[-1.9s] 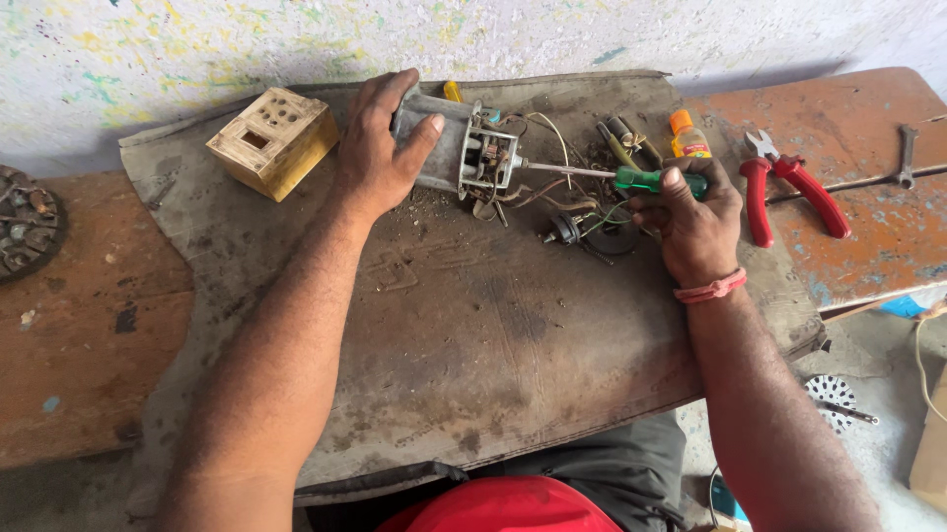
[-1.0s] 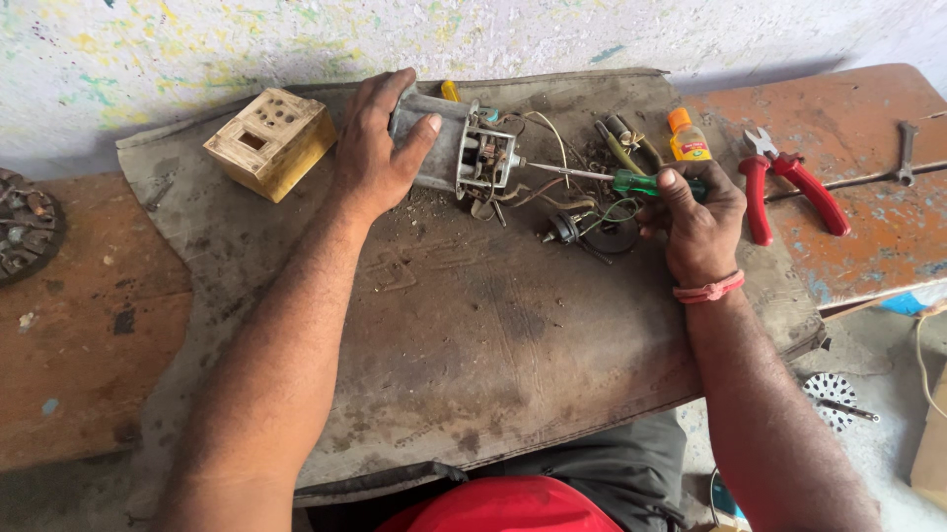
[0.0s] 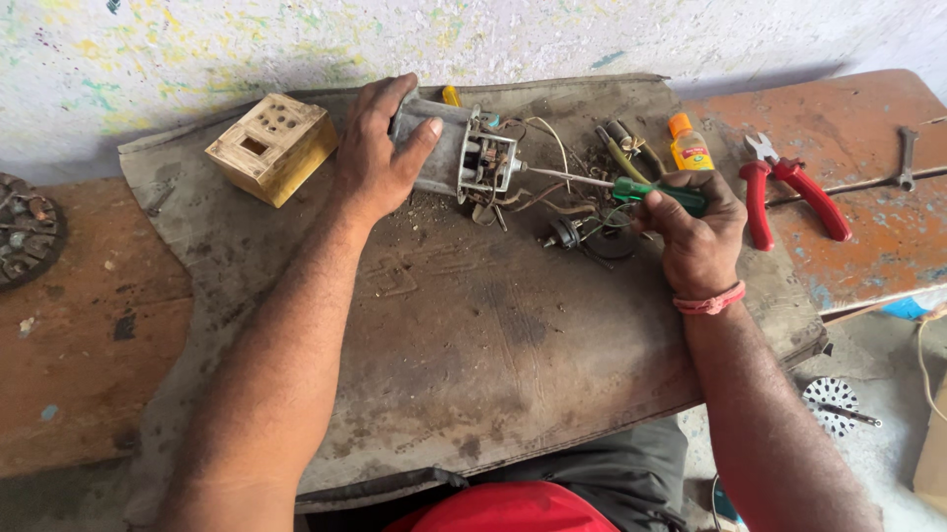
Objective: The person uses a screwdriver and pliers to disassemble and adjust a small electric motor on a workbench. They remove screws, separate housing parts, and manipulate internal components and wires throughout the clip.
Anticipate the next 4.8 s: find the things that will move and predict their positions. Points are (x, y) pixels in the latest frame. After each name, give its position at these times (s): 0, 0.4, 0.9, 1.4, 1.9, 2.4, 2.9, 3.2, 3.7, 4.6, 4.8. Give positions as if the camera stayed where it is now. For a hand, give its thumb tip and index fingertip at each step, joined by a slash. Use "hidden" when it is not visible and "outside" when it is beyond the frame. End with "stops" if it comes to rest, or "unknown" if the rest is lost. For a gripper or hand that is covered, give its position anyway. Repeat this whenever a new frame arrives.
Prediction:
right hand: (655, 194)/(667, 185) (666, 188)/(673, 171) (668, 176)/(665, 176) (683, 176)/(678, 177) (676, 176)/(671, 176) (663, 182)/(661, 179) (661, 183)/(659, 176) (661, 181)/(658, 174) (658, 185)/(658, 179) (665, 183)/(666, 177) (665, 178)/(659, 183)

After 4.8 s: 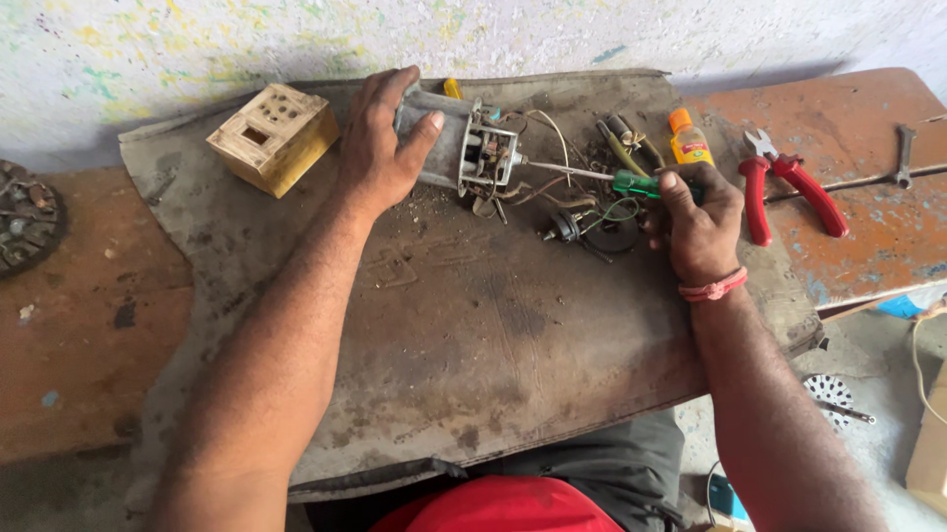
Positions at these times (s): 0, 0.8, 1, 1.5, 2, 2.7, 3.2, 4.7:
left hand: (442, 119)/(414, 76) (442, 119)/(411, 68) (386, 96)/(388, 60) (354, 143)/(360, 109) (362, 132)/(369, 125) (362, 118)/(371, 131) (361, 117)/(368, 136) (361, 116)/(375, 143)
right hand: (666, 175)/(660, 180) (667, 179)/(659, 171) (665, 184)/(666, 173) (665, 193)/(665, 180) (665, 193)/(666, 180) (668, 193)/(667, 181) (686, 189)/(683, 177) (528, 183)/(531, 158)

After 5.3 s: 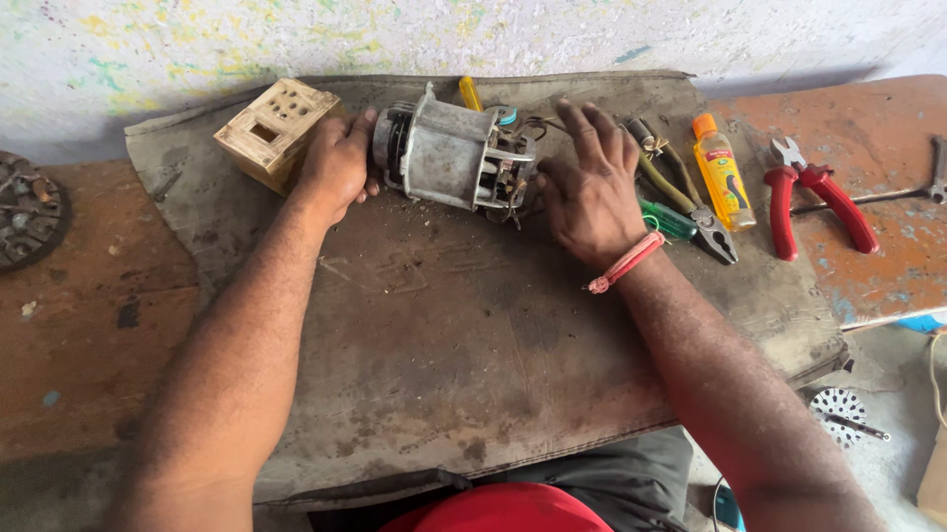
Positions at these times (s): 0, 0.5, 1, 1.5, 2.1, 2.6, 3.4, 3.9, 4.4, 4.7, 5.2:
right hand: (543, 185)/(545, 169) (542, 186)/(544, 171) (544, 185)/(544, 167) (550, 185)/(546, 162) (559, 178)/(567, 172) (507, 262)/(518, 241) (547, 185)/(549, 174) (550, 186)/(554, 171) (548, 183)/(550, 175) stops

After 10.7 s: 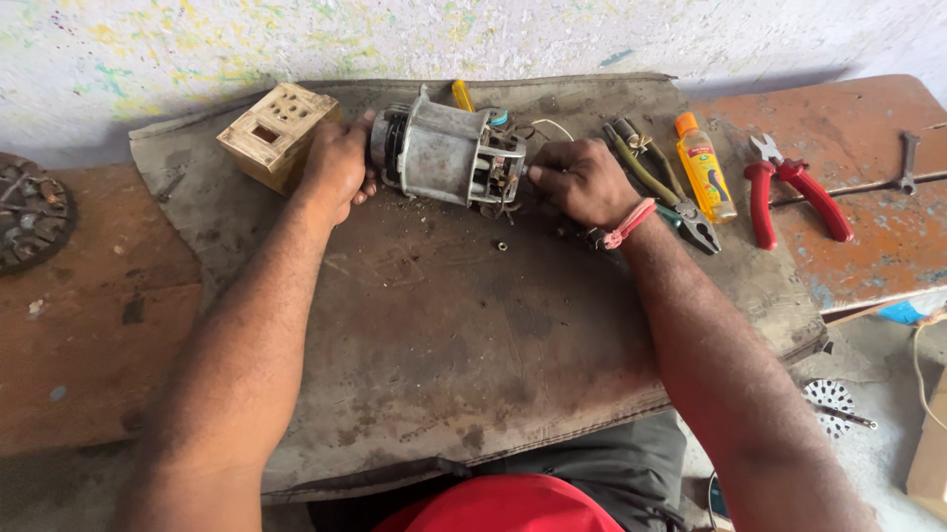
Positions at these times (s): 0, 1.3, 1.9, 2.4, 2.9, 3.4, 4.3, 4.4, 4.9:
left hand: (370, 112)/(373, 143) (371, 117)/(372, 140) (370, 108)/(371, 141) (373, 110)/(379, 138) (374, 117)/(379, 137) (371, 105)/(374, 140) (356, 91)/(362, 102) (372, 103)/(378, 95) (402, 119)/(399, 102)
right hand: (536, 172)/(537, 174) (537, 179)/(540, 176) (534, 181)/(542, 177) (534, 179)/(539, 175) (535, 179)/(540, 174) (536, 179)/(539, 175) (506, 268)/(505, 252) (516, 272)/(504, 251) (560, 199)/(552, 187)

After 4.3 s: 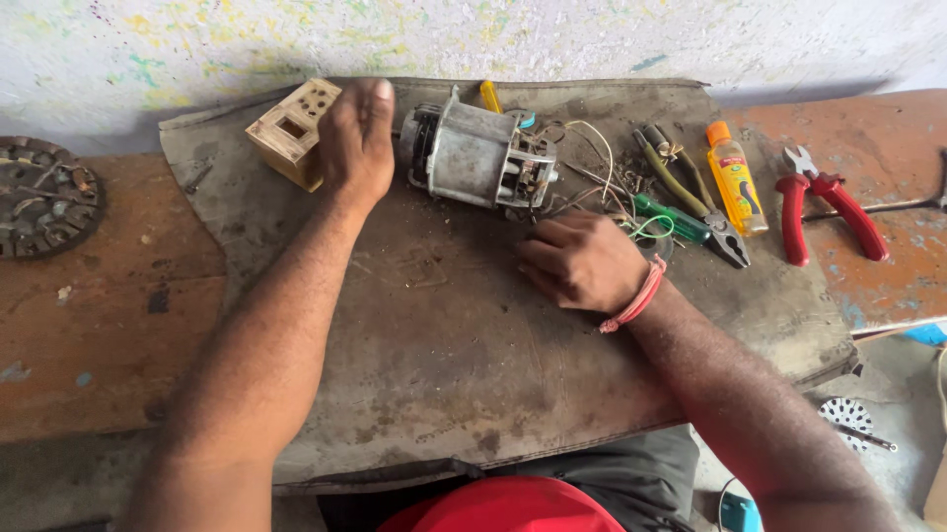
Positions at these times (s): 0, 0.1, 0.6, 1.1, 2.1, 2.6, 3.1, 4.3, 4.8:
left hand: (384, 86)/(388, 97) (401, 98)/(405, 90) (430, 116)/(427, 98) stops
right hand: (528, 270)/(528, 254) (537, 274)/(526, 253) (588, 203)/(580, 191) (576, 184)/(570, 170) (570, 184)/(575, 169) (563, 184)/(576, 169) (568, 176)/(570, 167) (568, 196)/(566, 167) (563, 195)/(563, 166)

